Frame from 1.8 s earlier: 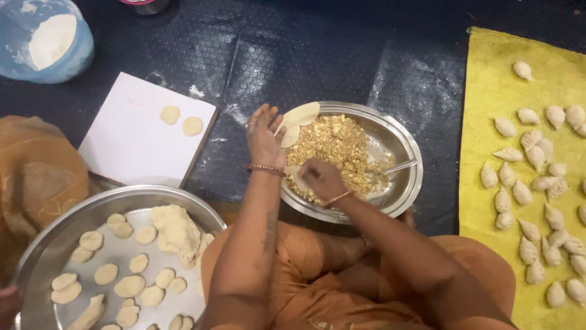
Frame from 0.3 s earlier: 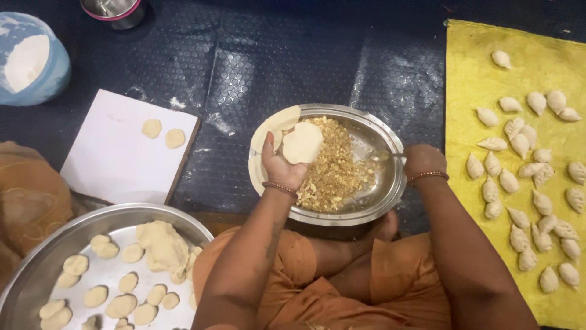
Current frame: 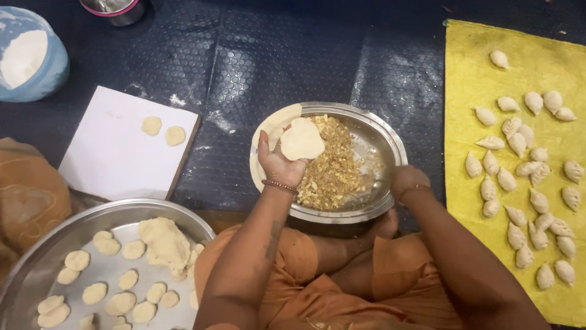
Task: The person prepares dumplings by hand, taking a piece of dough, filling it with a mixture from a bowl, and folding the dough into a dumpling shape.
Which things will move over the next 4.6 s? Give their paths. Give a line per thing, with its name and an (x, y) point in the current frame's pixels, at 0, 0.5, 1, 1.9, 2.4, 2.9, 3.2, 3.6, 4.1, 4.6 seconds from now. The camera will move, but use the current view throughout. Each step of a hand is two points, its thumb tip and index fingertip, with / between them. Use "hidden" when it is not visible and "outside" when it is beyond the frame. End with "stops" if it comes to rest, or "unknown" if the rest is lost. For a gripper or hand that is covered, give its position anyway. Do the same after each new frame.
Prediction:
round dough wrapper: (301, 139) (293, 137) (312, 158) (289, 140) (291, 143) (310, 156) (310, 157) (305, 151) (304, 151) (309, 156)
metal spoon: (371, 172) (347, 194) (342, 146) (328, 187) (331, 190) (335, 150) (332, 148) (367, 166) (348, 187) (363, 155)
left hand: (261, 134)/(292, 125) (265, 129)/(282, 119) (295, 145)/(308, 141) (264, 128)/(280, 125) (267, 130)/(283, 127) (292, 141)/(304, 140) (294, 141)/(306, 139) (287, 137)/(302, 134) (287, 137)/(299, 134) (293, 142)/(302, 141)
right hand: (395, 180)/(394, 179) (361, 195)/(355, 193) (361, 157)/(357, 150) (346, 187)/(338, 185) (347, 190)/(339, 189) (355, 158)/(347, 150) (358, 157)/(346, 148) (385, 166)/(378, 162) (363, 184)/(353, 184) (384, 160)/(376, 151)

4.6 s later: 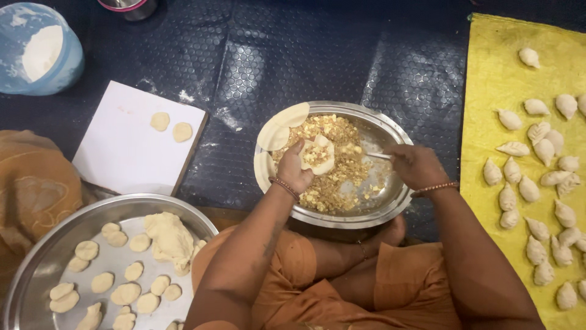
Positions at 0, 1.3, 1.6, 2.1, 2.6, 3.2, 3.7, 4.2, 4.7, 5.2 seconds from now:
round dough wrapper: (318, 155) (318, 154) (328, 161) (329, 162) (328, 160) (331, 167) (335, 168) stops
metal spoon: (374, 155) (367, 183) hidden hidden hidden hidden hidden hidden hidden hidden
left hand: (301, 140)/(311, 139) (299, 137)/(317, 133) (306, 139)/(330, 141) (307, 137)/(333, 144) (314, 144)/(330, 141) (322, 149)/(335, 147) (329, 157)/(335, 154) (336, 162)/(342, 156) (331, 158)/(339, 155) (335, 162)/(337, 158)
right hand: (396, 161)/(388, 151) (386, 181)/(380, 172) (354, 175)/(354, 154) (365, 161)/(350, 161) (357, 167)/(356, 149) (350, 165)/(350, 158) (351, 165)/(350, 158) (352, 164)/(351, 148) (352, 162)/(352, 158) (348, 166)/(349, 162)

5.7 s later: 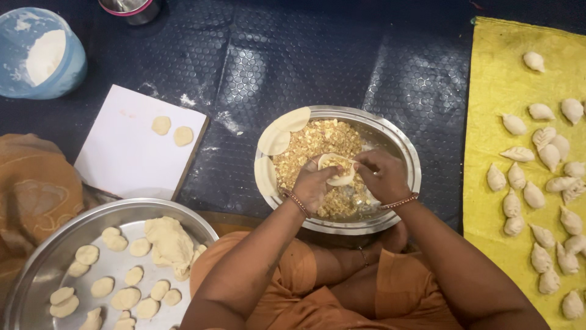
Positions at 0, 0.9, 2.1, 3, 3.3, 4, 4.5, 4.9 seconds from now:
round dough wrapper: (337, 170) (336, 172) (336, 179) (337, 173) (337, 175) (335, 172) (340, 157) (343, 158)
left hand: (338, 168)/(336, 157) (336, 171)/(337, 161) (343, 178)/(344, 168) (343, 177)/(347, 168) (342, 175)/(345, 169) (339, 169)/(341, 163) (336, 170)/(344, 148) (341, 174)/(344, 147)
right hand: (356, 165)/(356, 159) (351, 171)/(351, 164) (347, 188)/(348, 167) (355, 175)/(353, 169) (353, 175)/(351, 170) (351, 173)/(352, 169) (356, 168)/(357, 162) (359, 166)/(358, 161)

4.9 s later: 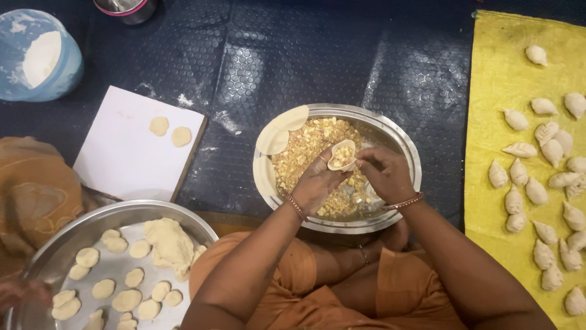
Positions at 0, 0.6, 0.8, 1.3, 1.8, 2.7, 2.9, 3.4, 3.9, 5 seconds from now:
round dough wrapper: (342, 156) (347, 161) (346, 161) (340, 162) (335, 159) (349, 158) (344, 163) (337, 171) (346, 161) (346, 163)
left hand: (341, 172)/(344, 145) (348, 175)/(354, 150) (347, 174)/(351, 152) (346, 172)/(349, 160) (339, 168)/(343, 158) (343, 169)/(351, 152) (336, 159)/(345, 156) (336, 166)/(343, 161) (342, 168)/(351, 157) (336, 165)/(344, 155)
right hand: (359, 164)/(357, 159) (358, 164)/(361, 158) (355, 164)/(358, 160) (350, 168)/(351, 162) (345, 174)/(346, 162) (358, 163)/(360, 156) (352, 167)/(354, 162) (349, 173)/(350, 166) (355, 165)/(355, 160) (354, 167)/(354, 164)

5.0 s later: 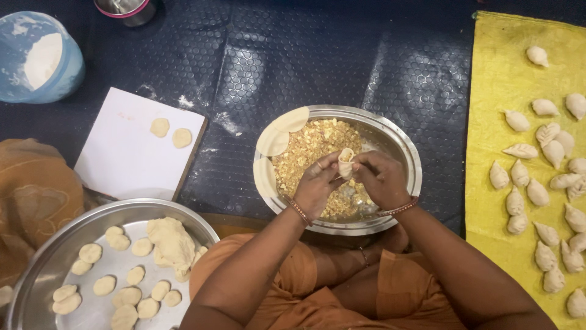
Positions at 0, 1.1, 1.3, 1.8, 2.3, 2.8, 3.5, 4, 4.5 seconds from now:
round dough wrapper: (346, 163) (339, 168) (335, 172) (337, 171) (337, 173) (338, 174) (342, 174) stops
left hand: (336, 165)/(344, 155) (333, 166)/(338, 160) (332, 168)/(335, 164) (334, 167)/(339, 161) (334, 166)/(340, 165) (336, 167)/(339, 168) (333, 167)/(334, 167) (336, 167)/(338, 168) (337, 170)/(342, 170)
right hand: (354, 167)/(354, 164) (347, 174)/(347, 170) (342, 178)/(343, 174) (348, 174)/(349, 170) (349, 174)/(349, 170) (348, 174)/(349, 171) (350, 172)/(352, 162) (350, 174)/(347, 167) (348, 174)/(349, 170)

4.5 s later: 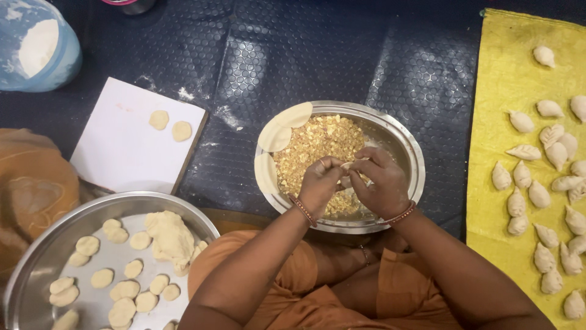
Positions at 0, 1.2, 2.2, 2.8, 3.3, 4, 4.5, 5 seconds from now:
left hand: (341, 167)/(346, 167) (342, 164)/(350, 156) (347, 166)/(356, 158) (348, 166)/(356, 158) (347, 167)/(357, 157) (349, 169)/(350, 163) (350, 169)/(355, 165) (349, 170)/(354, 169)
right hand: (353, 172)/(354, 168) (364, 172)/(363, 164) (351, 177)/(352, 161) (354, 174)/(356, 163) (362, 165)/(363, 163) (357, 169)/(358, 165) stops

